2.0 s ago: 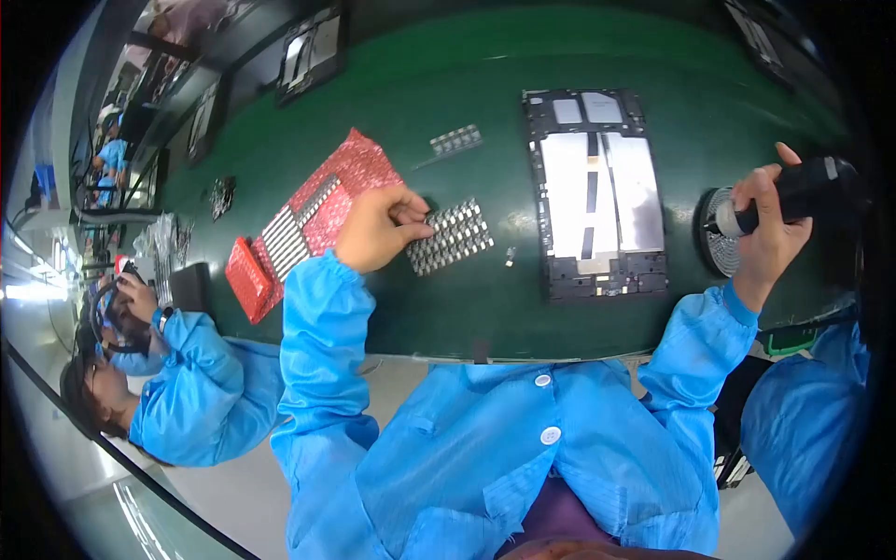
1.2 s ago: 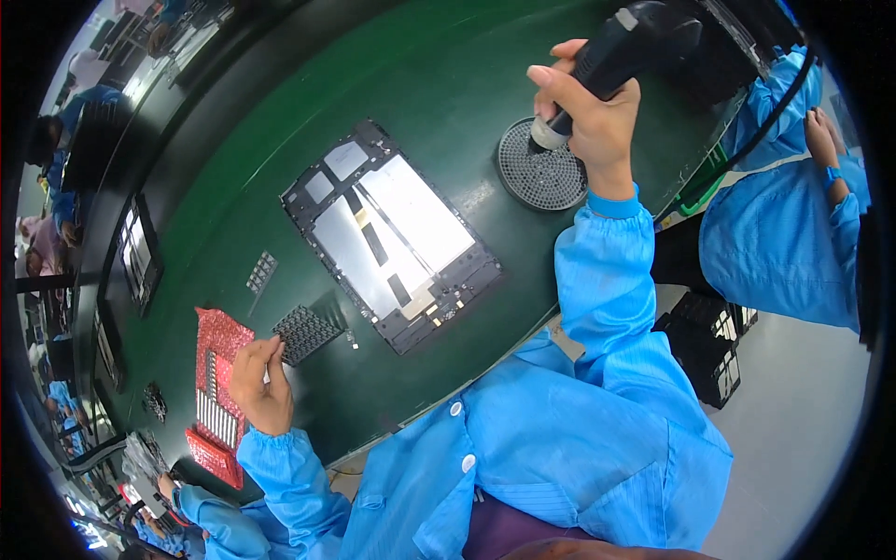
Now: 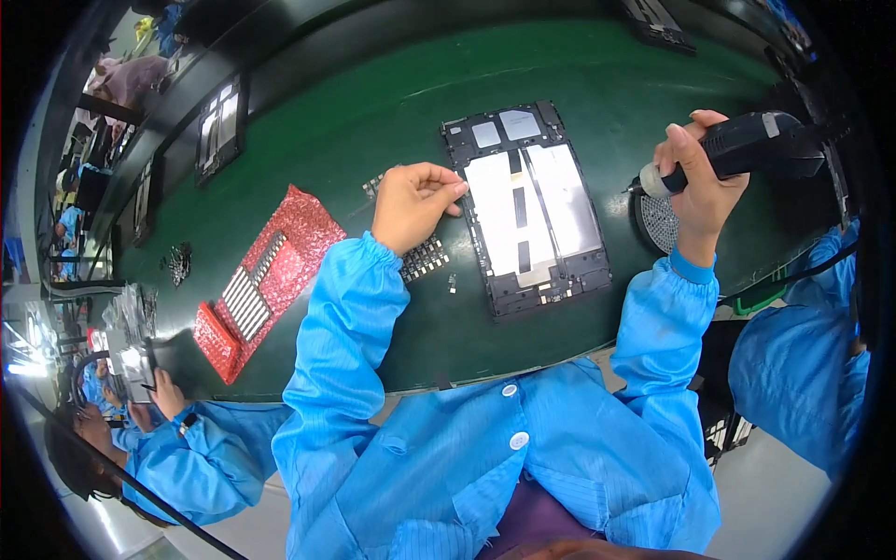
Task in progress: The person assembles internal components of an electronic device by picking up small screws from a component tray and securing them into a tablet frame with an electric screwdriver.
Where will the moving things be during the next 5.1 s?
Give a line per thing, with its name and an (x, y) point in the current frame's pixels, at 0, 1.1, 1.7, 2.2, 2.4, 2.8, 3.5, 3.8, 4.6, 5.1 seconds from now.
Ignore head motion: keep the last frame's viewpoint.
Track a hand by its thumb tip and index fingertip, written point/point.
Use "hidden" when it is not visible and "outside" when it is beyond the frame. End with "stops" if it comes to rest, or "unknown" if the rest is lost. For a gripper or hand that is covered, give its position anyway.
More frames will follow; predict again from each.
black electric screwdriver: (735, 148) (514, 68) (499, 73) (507, 90) (560, 73) (739, 151) (725, 137) (722, 134) (723, 134) (590, 99)
black tablet frame with silver panels: (526, 204) (526, 204) (526, 204) (526, 204) (526, 204) (526, 204) (526, 204) (526, 204) (526, 204) (553, 248)
left hand: (461, 187)/(458, 183) (473, 182)/(469, 182) (469, 178)/(468, 182) (473, 176)/(471, 173) (472, 180)/(441, 132) (478, 209)/(458, 144) (480, 217)/(465, 150) (483, 219)/(464, 152) (471, 193)/(462, 154) (497, 192)/(493, 159)
right hand: (673, 132)/(693, 111) (428, 128)/(441, 99) (424, 128)/(437, 102) (424, 140)/(435, 113) (483, 101)/(495, 40) (692, 131)/(706, 124) (679, 122)/(691, 116) (672, 119)/(686, 113) (671, 117)/(684, 111) (500, 135)/(516, 103)

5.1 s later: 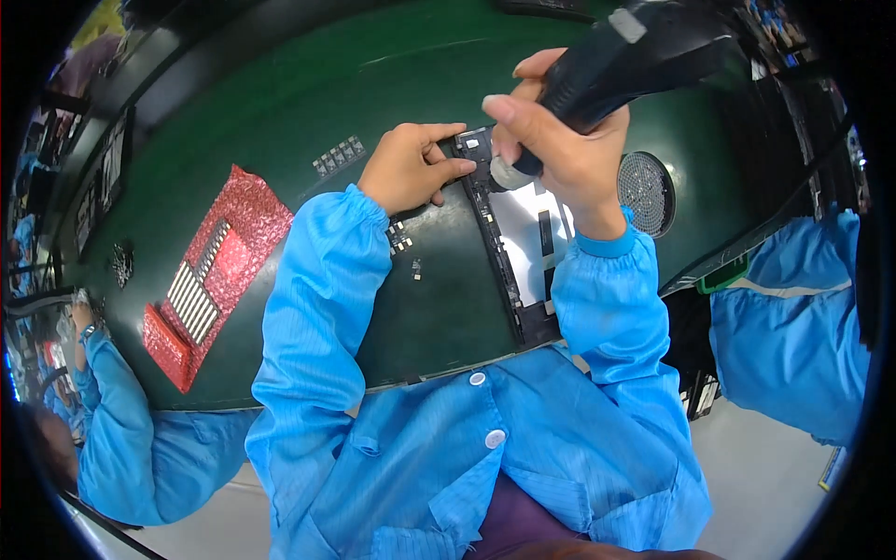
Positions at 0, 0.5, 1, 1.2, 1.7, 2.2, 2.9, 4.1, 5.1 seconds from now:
black electric screwdriver: (605, 77) (576, 86) (583, 120) (583, 111) (741, 155) (711, 147) (638, 137) (693, 146) (717, 145)
black tablet frame with silver panels: (532, 231) (533, 230) (523, 240) (518, 240) (542, 213) (408, 77) (199, 84) stops
black tablet frame with silver panels: (546, 6) (546, 6) (546, 6) (546, 6) (546, 6) (546, 6) outside (510, 183) (510, 183)
large sheet of metal clips: (399, 237) (399, 237) (399, 237) (399, 237) (399, 237) (399, 237) (399, 237) (399, 237) (376, 242)
left hand: (468, 169)/(462, 133) (472, 168)/(466, 133) (468, 165)/(464, 133) (421, 134)/(418, 114) (565, 339)/(574, 294) (473, 155)/(449, 114) (409, 37)/(430, 9) (438, 270)/(432, 241) (349, 247)/(344, 241)
right hand: (496, 106)/(515, 71) (468, 136)/(483, 93) (457, 171)/(477, 129) (461, 158)/(480, 117) (711, 128)/(727, 91) (648, 138)/(668, 113) (572, 150)/(588, 126) (642, 130)/(656, 112) (657, 131)/(674, 106)

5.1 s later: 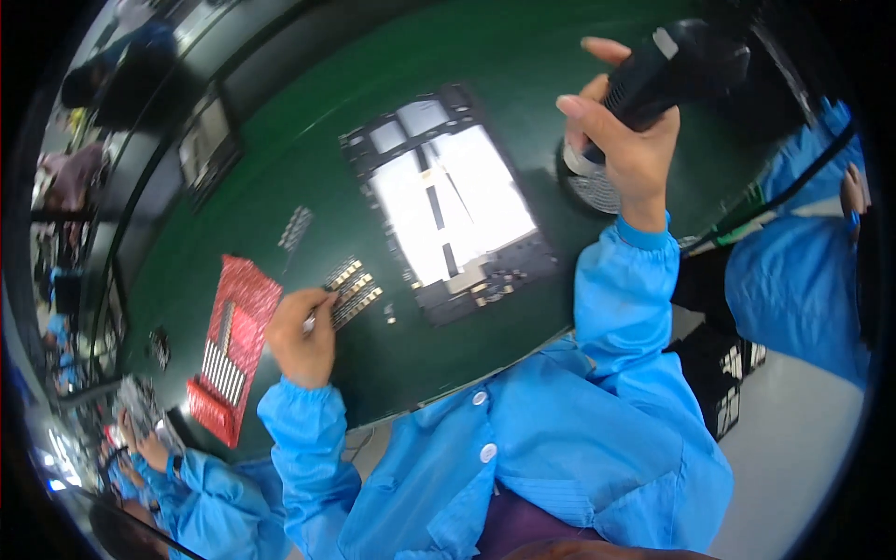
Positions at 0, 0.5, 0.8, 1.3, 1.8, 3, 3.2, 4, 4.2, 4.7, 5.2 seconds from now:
black electric screwdriver: (647, 84) (675, 88) (658, 75) (644, 71) (624, 62) (428, 55) (423, 58) (536, 15) (678, 51) (651, 60) (644, 57)
left hand: (330, 300)/(323, 297) (451, 256)/(450, 246) (486, 275)/(486, 264) (361, 252)/(356, 242) (394, 203)/(391, 201) (399, 195)/(394, 194) (398, 194)/(392, 190) (403, 196)/(379, 185) (359, 153)/(338, 147) (384, 105)/(377, 107) (401, 186)/(391, 168)
right hand: (567, 99)/(581, 62) (622, 84)/(637, 69) (605, 72)/(621, 58) (588, 70)/(603, 57) (499, 92)/(514, 44) (312, 167)/(313, 129) (313, 170)/(318, 134) (370, 101)/(383, 43) (591, 50)/(608, 29) (601, 53)/(614, 43) (593, 52)/(610, 45)

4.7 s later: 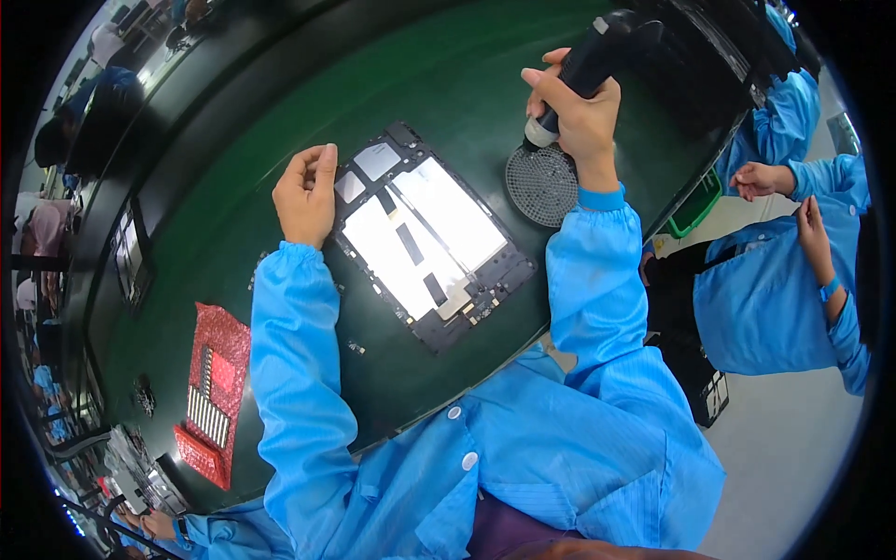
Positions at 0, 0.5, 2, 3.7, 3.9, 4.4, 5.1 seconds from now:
black electric screwdriver: (585, 70) (578, 67) (286, 132) (405, 77) stops
black tablet frame with silver panels: (427, 235) (427, 235) (450, 202) (207, 148) stops
black tablet frame with silver panels: hidden hidden hidden (760, 37) (760, 37) (734, 37) (740, 27)
left hand: (331, 149)/(325, 151) (353, 228)/(341, 212) (481, 320)/(482, 285) (366, 355)/(351, 350) (368, 350)/(356, 344) (365, 349)/(354, 345) (356, 346)/(348, 351)
right hand: (530, 74)/(543, 61) (523, 74)/(540, 64) (280, 177)/(285, 150) (731, 142)/(762, 140) (758, 89)/(780, 104) (743, 81)/(742, 95) (753, 50)/(752, 51)

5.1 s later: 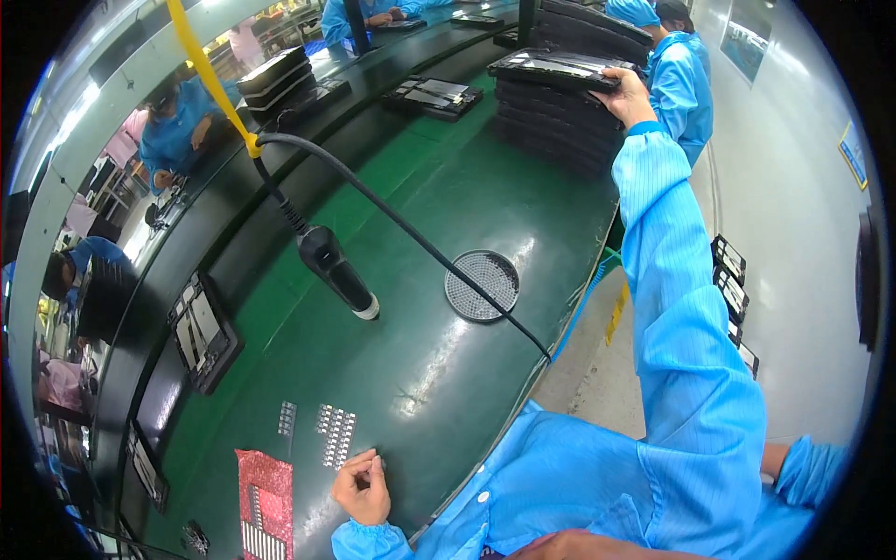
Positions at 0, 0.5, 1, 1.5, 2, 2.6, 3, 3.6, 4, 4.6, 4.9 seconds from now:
black electric screwdriver: (336, 272) (336, 272) (336, 272) (336, 272) (360, 244) (469, 230) (463, 219) (464, 226) (463, 223) (443, 240) (407, 296)
black tablet frame with silver panels: (563, 67) (649, 42) (293, 360) (297, 420) (344, 401) (387, 366) (401, 361) (383, 347) stops
left hand: (376, 459)/(371, 464) (386, 443)/(393, 430) (401, 429)/(388, 402) (300, 435)/(304, 417) (339, 400)/(350, 393) (346, 368)/(364, 375) (363, 372)/(361, 415) (364, 390)/(361, 420) (454, 435)/(441, 408) (423, 400)/(415, 382) (362, 416)/(357, 409)
right hand: (598, 66)/(600, 66) (734, 120)/(719, 101) (498, 333)/(497, 303) (429, 355)/(416, 333) (356, 236)/(358, 210) (442, 231)/(449, 214) (432, 233)/(441, 219) (436, 242)/(445, 231) (434, 243)/(443, 232) (435, 239)/(441, 223) (424, 261)/(426, 233)

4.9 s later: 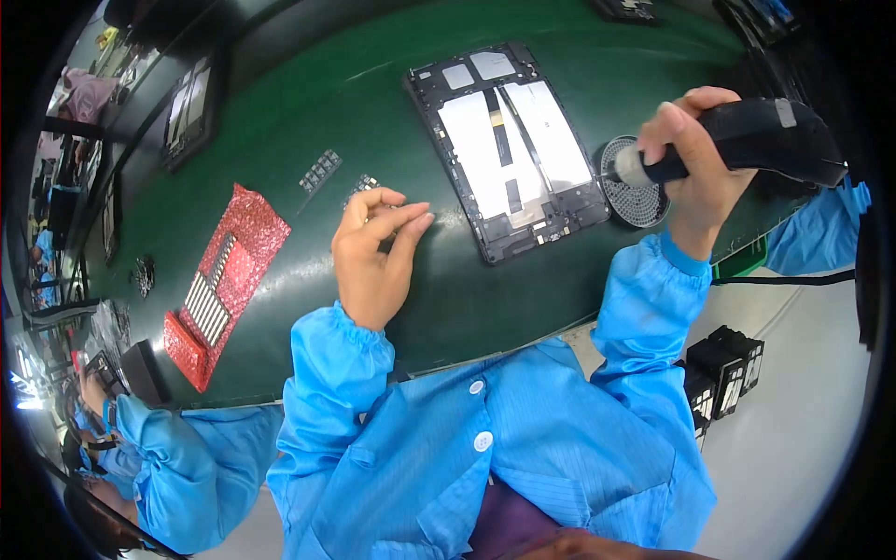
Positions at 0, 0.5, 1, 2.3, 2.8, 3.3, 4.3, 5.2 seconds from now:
black electric screwdriver: (728, 140) (643, 130) (580, 116) (547, 157) (714, 125) (724, 133) (693, 111) (524, 80)
small strip of metal brackets: (319, 171) (319, 171) (319, 171) (319, 171) (320, 175) (328, 187) (333, 193) (344, 183)
tiny metal clip: (431, 216) (480, 206) (483, 201) hidden hidden hidden hidden hidden
left hand: (416, 221)/(416, 208) (474, 207)/(469, 202) (476, 199)/(471, 193) (422, 207)/(407, 191) (313, 196)/(293, 187) (315, 207)/(302, 204) (316, 209)/(305, 205) (383, 220)/(381, 211)
right hand: (663, 111)/(684, 89) (547, 143)/(574, 97) (468, 151)/(487, 107) (439, 191)/(462, 161) (641, 133)/(656, 85) (665, 110)/(680, 103) (629, 97)/(648, 90) (425, 137)/(444, 97)

